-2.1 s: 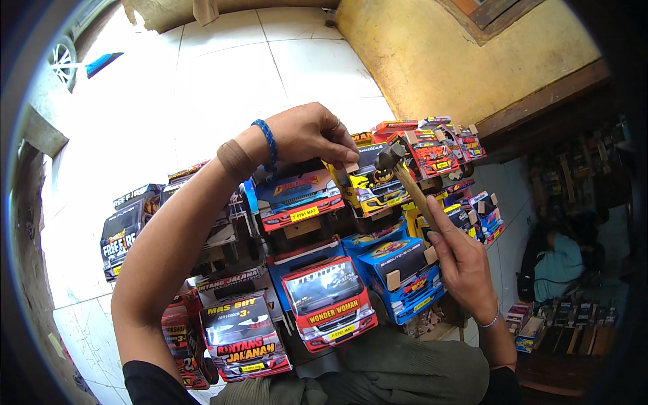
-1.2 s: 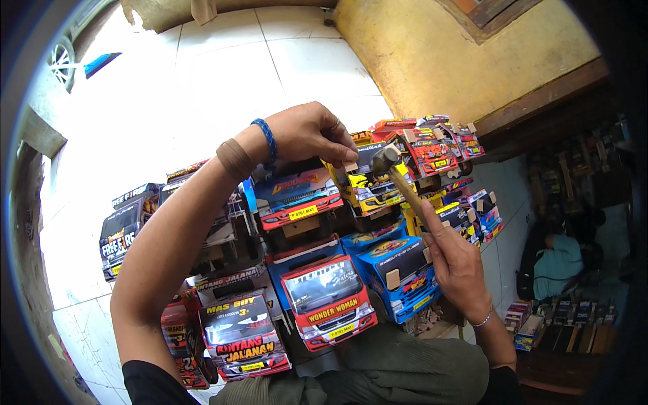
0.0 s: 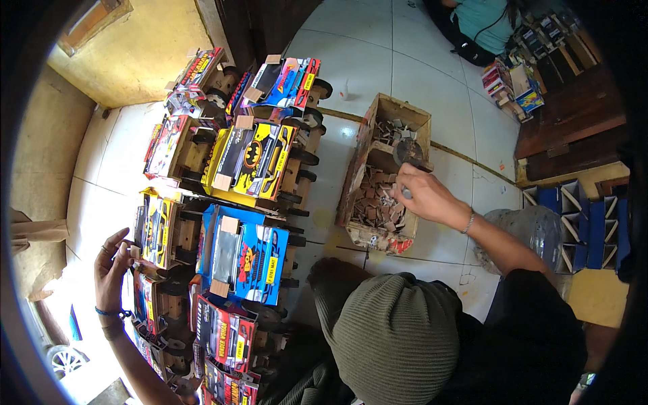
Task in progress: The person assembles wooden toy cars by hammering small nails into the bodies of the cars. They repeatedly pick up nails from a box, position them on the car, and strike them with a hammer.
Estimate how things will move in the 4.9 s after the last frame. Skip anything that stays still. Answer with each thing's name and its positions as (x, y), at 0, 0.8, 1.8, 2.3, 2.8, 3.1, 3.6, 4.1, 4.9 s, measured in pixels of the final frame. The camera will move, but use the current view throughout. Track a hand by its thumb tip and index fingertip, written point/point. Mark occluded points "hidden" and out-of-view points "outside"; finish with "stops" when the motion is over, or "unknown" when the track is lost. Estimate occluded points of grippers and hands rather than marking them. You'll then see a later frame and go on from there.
wooden-handled hammer: (407, 190) hidden (420, 217) (265, 239) (226, 263) (211, 267) (205, 245) (201, 252) (201, 231)
small brown square mirror piece: hidden hidden (371, 202) (215, 285) (179, 289) (178, 292) (175, 282) (188, 299) (170, 266)
left hand: (124, 247)/(126, 231) (143, 404)/(189, 379) unknown
right hand: (393, 197)/(397, 185) (397, 198)/(396, 186) (381, 197)/(375, 203) (229, 277)/(232, 273) (197, 305)/(198, 282) (181, 303)/(184, 280) (174, 280)/(173, 265) (177, 288)/(173, 283) (166, 268)/(172, 256)

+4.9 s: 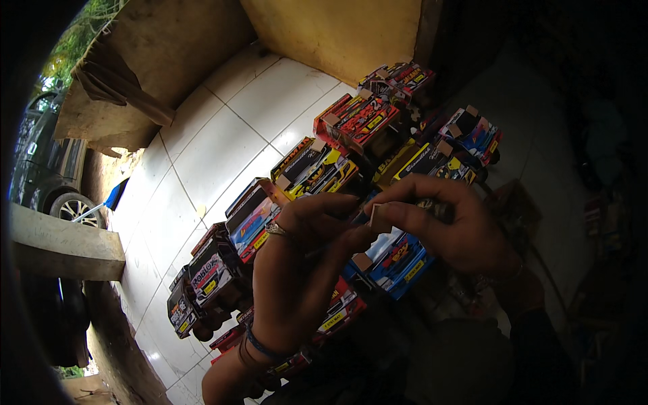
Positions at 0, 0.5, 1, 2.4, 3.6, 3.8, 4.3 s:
wooden-handled hammer: (435, 210) (434, 199) (457, 191) (510, 198) (325, 173) (300, 180) (294, 163)
small brown square mirror piece: (379, 218) (382, 213) (357, 210) (275, 186) (279, 186) (280, 184) (271, 179)
left hand: (361, 240)/(346, 193) (361, 238)/(349, 197) (355, 224)/(355, 194) (267, 185)/(274, 180) (269, 184)/(279, 175) (270, 183)/(279, 177) (262, 175)/(272, 168)
right hand: (388, 218)/(372, 211) (385, 199)/(372, 204) (428, 168)/(407, 171) (500, 227)/(493, 191) (363, 214)/(354, 180) (334, 207)/(325, 182) (319, 194)/(318, 180)

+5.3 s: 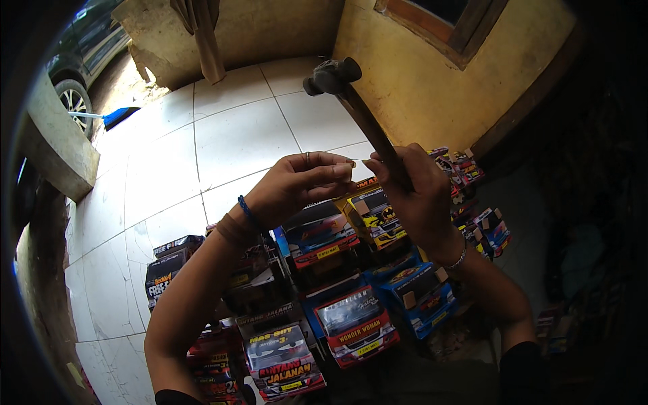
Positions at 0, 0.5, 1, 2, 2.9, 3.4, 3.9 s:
wooden-handled hammer: (371, 127) (371, 142) (383, 136) (366, 154) (464, 338) (443, 328) (446, 328)
small brown square mirror piece: (346, 171) (349, 178) (353, 182) hidden (349, 228) (330, 214) (340, 221)
left hand: (337, 168)/(344, 164) (340, 176)/(352, 172) (341, 177)/(353, 173) (326, 182)/(327, 179) (353, 194)/(342, 190) (324, 193)/(317, 191) (332, 196)/(327, 194)
right hand: (374, 166)/(382, 159) (376, 168)/(378, 159) (373, 168)/(380, 163) (376, 202)/(381, 194) (460, 354)/(464, 349) (451, 345)/(455, 336) (455, 346)/(461, 340)

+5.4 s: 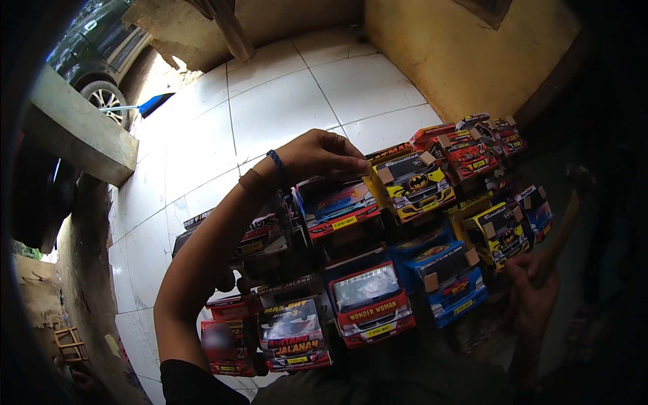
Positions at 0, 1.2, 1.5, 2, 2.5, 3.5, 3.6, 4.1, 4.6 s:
wooden-handled hammer: (560, 233) (550, 211) (541, 204) (466, 181) (432, 171) (398, 185) (398, 187) (404, 184) (396, 188)
right hand: (512, 267)/(530, 271) (503, 256)/(522, 259) (497, 258)/(512, 243) (478, 232)/(474, 198) (457, 219)/(447, 168) (442, 225)/(412, 187) (441, 226)/(411, 189) (441, 226)/(410, 189) (432, 229)/(404, 193)

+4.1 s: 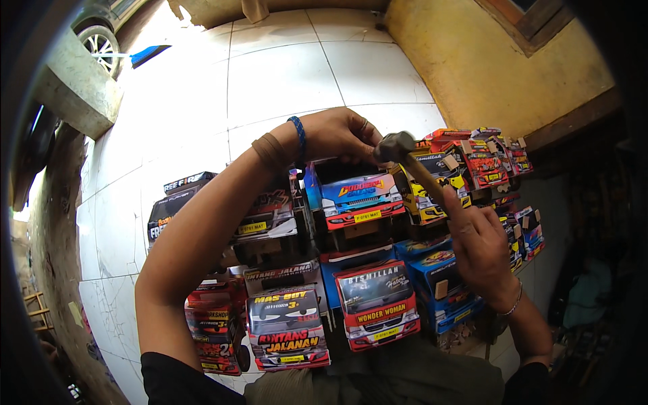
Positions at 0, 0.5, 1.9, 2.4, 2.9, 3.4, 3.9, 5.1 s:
wooden-handled hammer: (427, 182) (419, 185) (497, 335) (497, 327) (522, 327) (559, 274) (544, 259) (539, 269)
small brown square mirror piece: hidden hidden hidden hidden (516, 300) (542, 276) (506, 279) (483, 230)
left hand: (376, 159)/(379, 156) (380, 159)/(381, 155) (320, 123)/(321, 115) (311, 112)/(310, 107) (329, 111)/(322, 105) (474, 190)/(483, 166) (518, 310)/(526, 260) (483, 251)/(482, 226)
right hand: (453, 232)/(438, 190) (444, 233)/(432, 193) (482, 310)/(487, 308) (477, 311)/(483, 303) (519, 300)/(515, 309) (551, 280)/(535, 263) (512, 283)/(497, 273) (504, 275)/(506, 259)

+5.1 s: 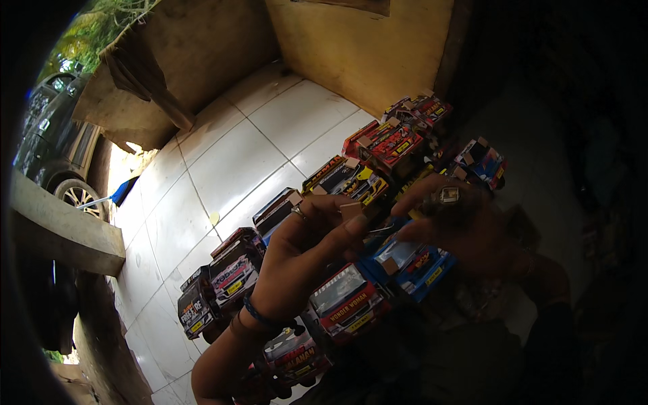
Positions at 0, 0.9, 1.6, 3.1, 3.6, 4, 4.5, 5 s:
wooden-handled hammer: (449, 202) (523, 188) (522, 187) (504, 174) (378, 198) (319, 207) stops
small brown square mirror piece: (351, 212) (260, 227) (263, 227) (267, 228) stops
left hand: (354, 228)/(358, 207) (260, 230)/(264, 218) (263, 236)/(264, 217) (263, 225)/(268, 220) stops
right hand: (407, 231)/(401, 217) (527, 188)/(511, 180) (524, 178)/(513, 176) (504, 216)/(492, 186) (409, 235)/(388, 190) (368, 228)/(332, 201) (369, 227)/(332, 203) (367, 228)/(325, 206)

